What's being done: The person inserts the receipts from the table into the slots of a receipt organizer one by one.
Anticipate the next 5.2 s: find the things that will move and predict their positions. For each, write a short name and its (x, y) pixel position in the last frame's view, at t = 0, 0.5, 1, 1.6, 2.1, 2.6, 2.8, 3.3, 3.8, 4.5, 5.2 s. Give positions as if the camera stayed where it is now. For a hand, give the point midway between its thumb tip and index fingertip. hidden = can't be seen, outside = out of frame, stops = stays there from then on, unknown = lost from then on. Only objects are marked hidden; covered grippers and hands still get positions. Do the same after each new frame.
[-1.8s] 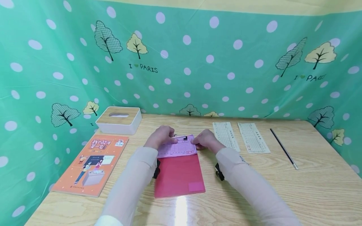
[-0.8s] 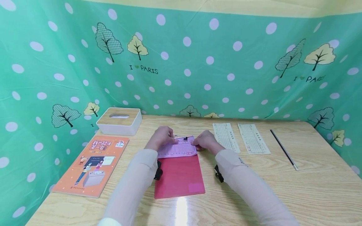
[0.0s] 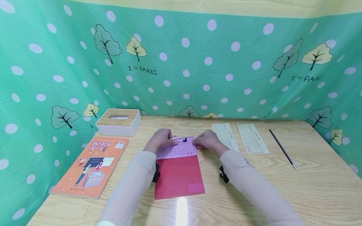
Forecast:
white paper receipt: (225, 137) (225, 137) (225, 137) (225, 138) (226, 137) (224, 137) (225, 135) (223, 131) (211, 138) (190, 159) (183, 158)
left hand: (171, 143) (173, 143) (173, 143) (172, 144) (172, 144) (173, 144) (173, 144) (177, 146) stops
right hand: (192, 143) (207, 138) (228, 141) (232, 149) (232, 149) (234, 145) (233, 140) (234, 132) (224, 136) (200, 152) (193, 153)

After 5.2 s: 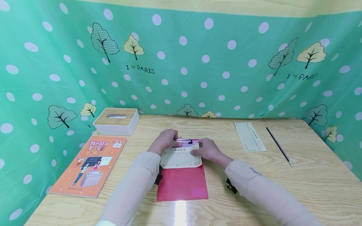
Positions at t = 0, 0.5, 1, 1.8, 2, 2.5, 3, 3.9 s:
right hand: (191, 152) (190, 152) (191, 151) (190, 149) (190, 150) (190, 149) (191, 149) (202, 145)

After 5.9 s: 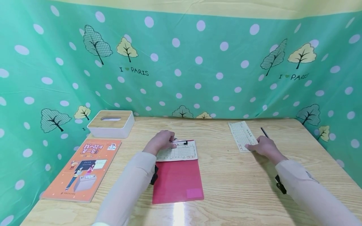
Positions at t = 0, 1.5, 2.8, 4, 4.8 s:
white paper receipt: (243, 136) (220, 135) (182, 158) (176, 157) (176, 153)
right hand: (251, 148) (238, 136) (192, 151) (182, 153) (183, 151)

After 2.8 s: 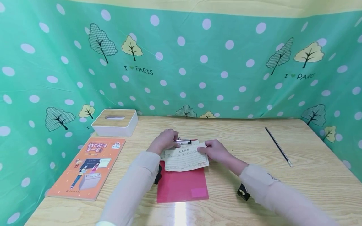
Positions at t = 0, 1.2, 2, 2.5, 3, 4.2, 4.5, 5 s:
white paper receipt: (186, 158) (181, 156) (180, 153) stops
right hand: (196, 151) (186, 152) (188, 151) (189, 149) (189, 149) (199, 155) (199, 154) (186, 157)

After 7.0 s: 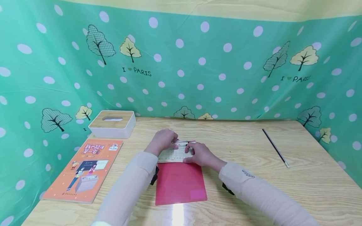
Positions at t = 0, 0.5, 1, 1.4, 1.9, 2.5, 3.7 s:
red clipboard: (180, 173) (181, 173) (182, 173) (187, 175) (197, 171) (206, 163) (209, 157)
white paper receipt: (179, 154) (179, 154) (180, 154) (184, 156) (194, 153) (203, 147) (205, 141)
left hand: (173, 148) (173, 149) (169, 151) (173, 155) (183, 152) (192, 146) (193, 142)
right hand: (182, 159) (183, 159) (184, 160) (190, 162) (201, 160) (209, 153) (211, 147)

